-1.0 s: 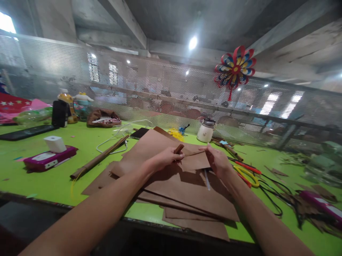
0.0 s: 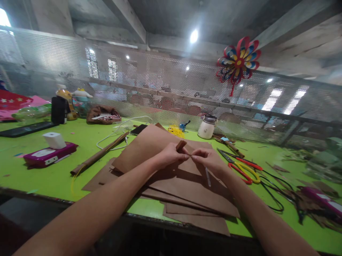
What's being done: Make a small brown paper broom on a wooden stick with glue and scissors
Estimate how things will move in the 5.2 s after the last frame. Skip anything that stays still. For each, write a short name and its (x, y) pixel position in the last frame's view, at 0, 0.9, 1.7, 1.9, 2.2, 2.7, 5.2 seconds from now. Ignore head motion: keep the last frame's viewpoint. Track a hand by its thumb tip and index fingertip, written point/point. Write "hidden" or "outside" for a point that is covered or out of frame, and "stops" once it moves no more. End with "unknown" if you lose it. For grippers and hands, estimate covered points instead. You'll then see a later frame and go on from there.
small brown paper piece: (190, 156) (187, 165) (189, 169) (191, 168) (190, 168) (191, 167) (192, 160)
short folded brown paper strip: (181, 146) (182, 149) (185, 153) (186, 154) (186, 154) (185, 153) (177, 143)
left hand: (191, 158)/(189, 157) (191, 157)/(190, 160) (193, 160)/(189, 165) (194, 161)/(188, 164) (194, 161)/(188, 163) (193, 160)/(187, 163) (187, 149)/(188, 154)

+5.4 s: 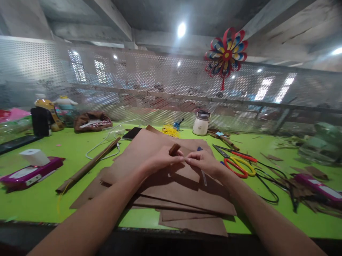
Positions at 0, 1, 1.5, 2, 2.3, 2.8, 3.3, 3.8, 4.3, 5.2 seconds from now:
small brown paper piece: (185, 160) (179, 166) (183, 161) (180, 170) (182, 171) (182, 172) (183, 172) (184, 169) (187, 163) (188, 163)
short folded brown paper strip: (170, 148) (175, 151) (177, 154) (175, 153) (176, 154) (178, 156) (179, 157) stops
right hand: (185, 161)/(186, 167) (186, 161)/(182, 160) (189, 160)/(186, 157) (187, 163)/(185, 161) (186, 163)/(185, 162) (187, 163)/(186, 164) (185, 164)/(187, 165) (186, 160)/(188, 162) (191, 153)/(191, 155) (189, 155)/(191, 156)

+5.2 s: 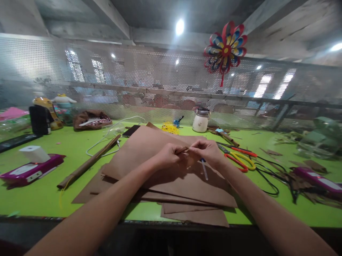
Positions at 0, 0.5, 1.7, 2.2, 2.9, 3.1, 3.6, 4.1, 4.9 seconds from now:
small brown paper piece: (188, 157) (188, 156) (191, 156) (194, 155) (183, 161) (183, 156) (181, 158) (180, 161) (183, 160)
short folded brown paper strip: (181, 150) (181, 149) (177, 149) (179, 149) (176, 146) (174, 143) (175, 148) (174, 146) (178, 150)
left hand: (187, 156)/(182, 161) (186, 156)/(185, 160) (185, 158)/(178, 165) (187, 159)/(186, 164) (184, 157)/(182, 156) (181, 155)/(179, 152) (181, 154)/(182, 153) (182, 157)/(181, 157) (186, 157)/(185, 162)
right hand: (189, 150)/(191, 150) (191, 148)/(190, 150) (196, 141)/(194, 146) (196, 155)/(191, 150) (186, 160)/(187, 162) (188, 157)/(186, 155) (187, 158)/(183, 158) (184, 157)/(181, 157) (186, 156)/(187, 159)

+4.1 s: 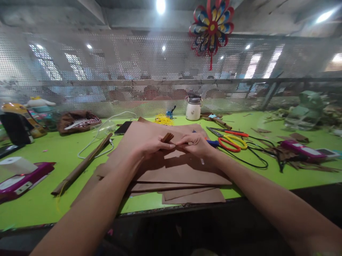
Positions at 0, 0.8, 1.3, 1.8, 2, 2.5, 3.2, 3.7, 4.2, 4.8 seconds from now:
small brown paper piece: (175, 151) (178, 150) (180, 146) (180, 145) (180, 145) (181, 143) (179, 147) (177, 148) (177, 147) (179, 141)
short folded brown paper strip: (167, 138) (171, 141) (173, 140) (172, 140) (172, 141) (170, 138) (166, 136) (168, 138) (164, 135) (161, 132)
left hand: (176, 147)/(175, 147) (180, 147)/(179, 151) (178, 146)/(178, 147) (178, 145)/(174, 150) (178, 144)/(173, 150) (177, 141)/(171, 148) (175, 143)/(171, 147) (176, 143)/(173, 150) (174, 143)/(173, 144) (172, 139)/(169, 141)
right hand: (178, 147)/(175, 147) (180, 146)/(182, 148) (181, 141)/(181, 141) (183, 140)/(182, 138) (183, 138)/(183, 138) (187, 133)/(188, 134) (185, 134)/(188, 144) (180, 141)/(180, 145) (182, 139)/(182, 143) (187, 132)/(185, 132)

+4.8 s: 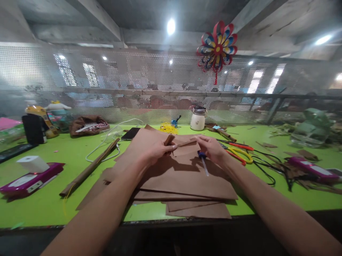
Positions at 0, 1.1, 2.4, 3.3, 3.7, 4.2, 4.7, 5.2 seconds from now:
small brown paper piece: (185, 150) (182, 159) (180, 164) (182, 161) (184, 160) (184, 159) (186, 160) (188, 159)
short folded brown paper strip: (169, 140) (175, 147) (176, 150) (175, 150) (178, 151) (180, 152) stops
left hand: (179, 148)/(176, 149) (183, 156)/(181, 157) (182, 159)/(180, 162) (182, 160)/(183, 161) (182, 158)/(181, 162) (180, 158)/(177, 163) (180, 161)/(181, 165) (185, 159)/(184, 163)
right hand: (194, 142)/(191, 142) (187, 158)/(184, 158) (186, 159)/(180, 158) (190, 159)/(181, 155) (185, 157)/(186, 157) (186, 155)/(187, 157) (188, 153)/(189, 155) (189, 154)/(192, 158)

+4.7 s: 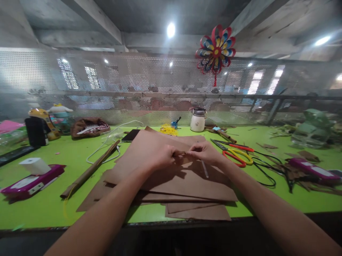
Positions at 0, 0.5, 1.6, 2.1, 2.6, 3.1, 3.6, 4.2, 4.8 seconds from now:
left hand: (180, 163)/(180, 166) (185, 160)/(183, 164) (186, 159)/(184, 164) (184, 158)/(181, 163) (186, 160)/(182, 163) (185, 159)/(183, 162) (182, 160)/(177, 162) (185, 159)/(181, 162) unknown
right hand: (188, 154)/(189, 156) (189, 155)/(191, 159) (195, 147)/(189, 148) (191, 150)/(193, 154) (188, 153)/(194, 159) (188, 153)/(195, 159) (186, 157)/(191, 160) (189, 149)/(187, 155) (185, 152)/(185, 156)

